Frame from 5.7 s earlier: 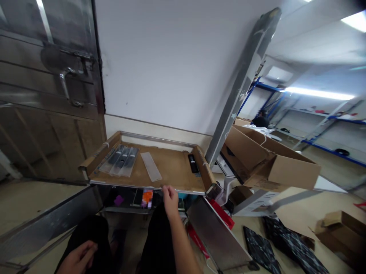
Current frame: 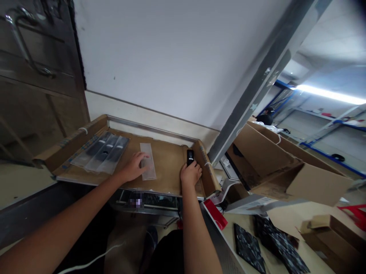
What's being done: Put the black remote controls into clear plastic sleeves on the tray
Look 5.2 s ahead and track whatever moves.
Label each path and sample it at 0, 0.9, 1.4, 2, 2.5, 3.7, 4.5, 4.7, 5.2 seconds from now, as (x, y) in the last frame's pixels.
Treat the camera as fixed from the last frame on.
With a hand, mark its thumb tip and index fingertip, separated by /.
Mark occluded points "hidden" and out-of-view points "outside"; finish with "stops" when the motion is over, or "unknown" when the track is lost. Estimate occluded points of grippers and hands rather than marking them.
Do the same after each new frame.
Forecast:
black remote control: (190, 160) (172, 173) (168, 177) (169, 176) (164, 173) (154, 162) stops
clear plastic sleeve: (148, 161) (147, 155) (146, 152) (149, 152) (144, 151) (153, 162) (153, 168) stops
left hand: (150, 166)/(150, 159) (148, 167)/(148, 171) (152, 166)/(153, 166) (151, 167)/(155, 165) (150, 164)/(151, 162) (161, 179)/(157, 178) (151, 162)/(151, 160) (157, 167)/(158, 161) (159, 167)/(159, 163)
right hand: (188, 166)/(193, 163) (174, 174)/(176, 177) (175, 178)/(175, 176) (176, 176)/(175, 174) (169, 174)/(168, 170) (160, 177)/(161, 171) (165, 184)/(161, 177) (166, 187)/(162, 179) (167, 184)/(164, 179)

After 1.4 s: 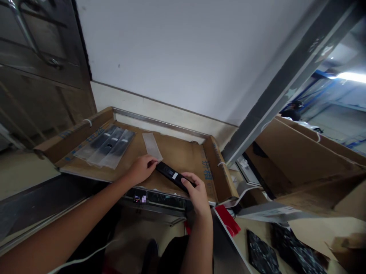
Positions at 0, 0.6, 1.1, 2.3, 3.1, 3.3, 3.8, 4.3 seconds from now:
black remote control: (174, 176) (175, 175) (170, 171) (159, 159) (159, 162) (159, 162) stops
clear plastic sleeve: (152, 148) (155, 148) (150, 146) (158, 159) (159, 165) (159, 166) stops
left hand: (157, 163)/(158, 163) (156, 165)/(160, 162) (154, 161)/(156, 159) (165, 178)/(162, 177) (156, 158)/(156, 157) (163, 164)/(163, 158) (165, 165)/(165, 160) (167, 161)/(167, 158)
right hand: (182, 179)/(182, 176) (183, 176)/(182, 174) (175, 173)/(174, 169) (165, 175)/(167, 169) (170, 184)/(167, 176) (172, 188)/(167, 178) stops

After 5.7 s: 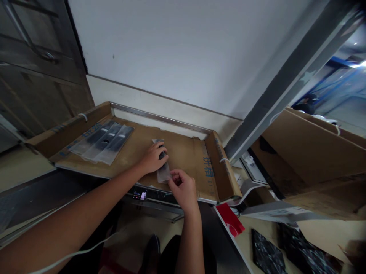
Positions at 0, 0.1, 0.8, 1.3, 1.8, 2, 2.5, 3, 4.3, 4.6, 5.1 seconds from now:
black remote control: (162, 157) (162, 157) (162, 157) (162, 157) (161, 157) (162, 158) (163, 157) (164, 159) (169, 157) stops
clear plastic sleeve: (162, 161) (162, 161) (162, 161) (162, 160) (162, 160) (162, 161) (163, 161) (164, 163) (171, 161) stops
left hand: (166, 156)/(167, 154) (166, 156)/(167, 154) (166, 156)/(167, 154) (166, 156)/(167, 154) (166, 156)/(167, 154) (166, 156)/(167, 154) (160, 148)/(163, 145) (154, 144)/(155, 140) (156, 146)/(161, 141) stops
right hand: (171, 180)/(169, 175) (170, 179)/(169, 175) (171, 179)/(169, 175) (169, 178)/(169, 174) (168, 179)/(169, 175) (168, 178)/(169, 172) (172, 181)/(168, 175) (175, 181)/(171, 174) (191, 175)/(189, 168) (185, 175)/(184, 167) (189, 181)/(185, 174)

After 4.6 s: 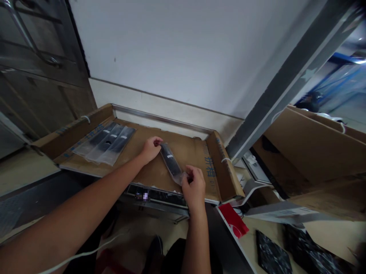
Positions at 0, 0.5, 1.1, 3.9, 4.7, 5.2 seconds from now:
left hand: (159, 147)/(162, 142) (158, 146)/(163, 142) (151, 157)/(158, 154) (137, 168)/(142, 161) stops
right hand: (187, 176)/(185, 167) (191, 181)/(187, 174) (200, 218)/(199, 212) unknown

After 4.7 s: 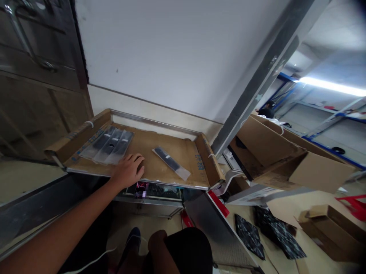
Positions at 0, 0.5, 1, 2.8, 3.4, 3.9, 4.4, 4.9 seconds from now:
left hand: (142, 166)/(145, 160) (142, 166)/(145, 160) (143, 166)/(145, 159) (110, 178)/(114, 177) unknown

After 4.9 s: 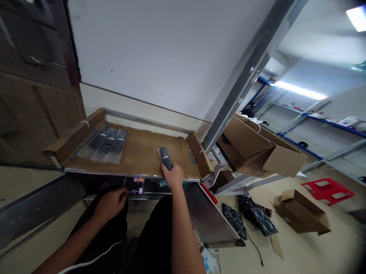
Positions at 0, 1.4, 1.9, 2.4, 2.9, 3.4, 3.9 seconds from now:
black remote control: (166, 159) (135, 210) (136, 212) (135, 214) (137, 216) (139, 215) (139, 212)
clear plastic sleeve: (167, 161) (137, 220) (139, 221) (138, 223) (139, 224) (141, 222) (142, 221)
left hand: (126, 195)/(129, 195) (131, 185)/(134, 188) (132, 185)/(137, 193) unknown
right hand: (163, 166)/(167, 169) (131, 226)/(133, 222) (132, 222)/(132, 215) (130, 222)/(131, 217) (130, 223)/(132, 218) (133, 220)/(134, 216) (135, 220)/(135, 213)

